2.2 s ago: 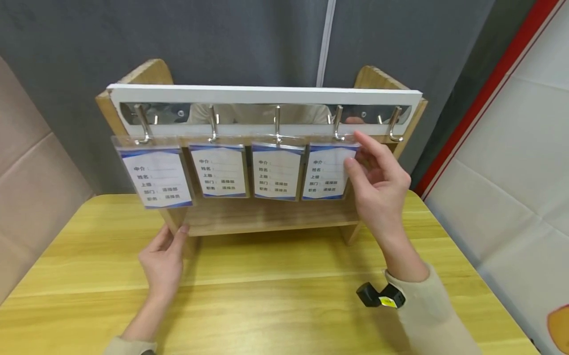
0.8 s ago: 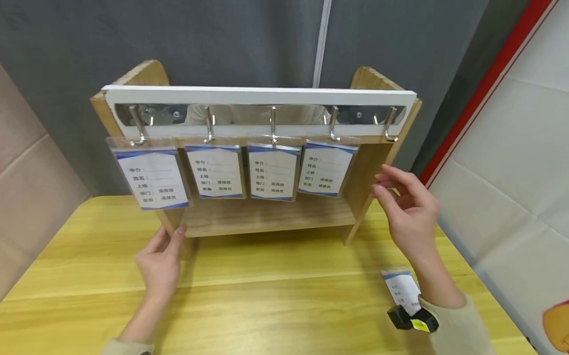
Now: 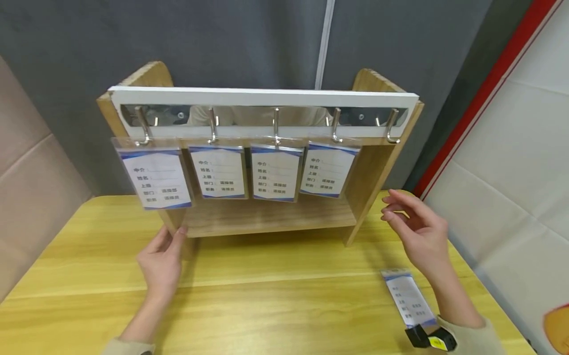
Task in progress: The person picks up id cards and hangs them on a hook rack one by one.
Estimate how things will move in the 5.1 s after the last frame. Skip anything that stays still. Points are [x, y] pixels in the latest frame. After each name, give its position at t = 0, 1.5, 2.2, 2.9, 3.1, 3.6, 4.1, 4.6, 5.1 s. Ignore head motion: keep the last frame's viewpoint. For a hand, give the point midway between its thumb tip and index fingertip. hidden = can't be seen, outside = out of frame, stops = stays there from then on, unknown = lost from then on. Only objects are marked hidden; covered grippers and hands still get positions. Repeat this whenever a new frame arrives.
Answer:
right hand: [390, 206] [406, 244] [406, 258] [407, 267] [405, 270] [404, 275] [403, 276] [404, 279] [403, 274]

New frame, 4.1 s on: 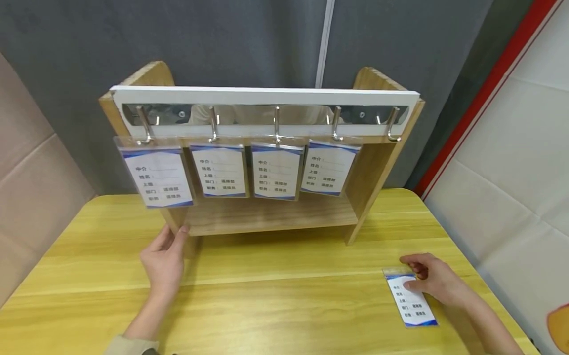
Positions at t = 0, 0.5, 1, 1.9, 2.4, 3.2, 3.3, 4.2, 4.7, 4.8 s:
white and blue ID card in clear sleeve: [410, 299] [409, 299] [405, 296] [396, 280] [391, 274] [386, 257] [385, 255] [384, 240] [385, 224] [384, 220]
right hand: [404, 275] [405, 278] [404, 273] [406, 259] [400, 253] [399, 236] [399, 234] [400, 216] [404, 205] [405, 203]

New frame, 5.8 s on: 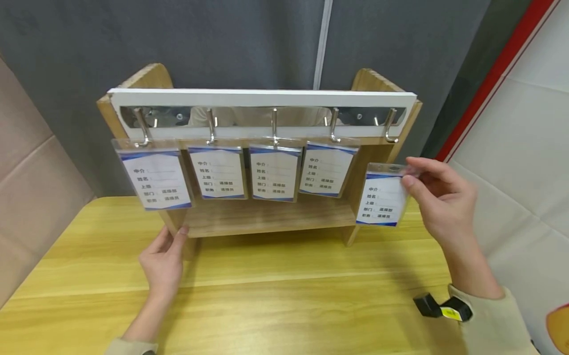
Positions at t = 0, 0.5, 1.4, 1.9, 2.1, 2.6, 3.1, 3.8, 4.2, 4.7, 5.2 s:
white and blue ID card in clear sleeve: [383, 196] [383, 186] [390, 179] [385, 176] [383, 177] [380, 174] [376, 172] [374, 169] stops
right hand: [409, 170] [414, 157] [413, 144] [411, 141] [410, 142] [406, 141] [402, 141] [404, 141] [409, 142] [416, 147] [407, 180]

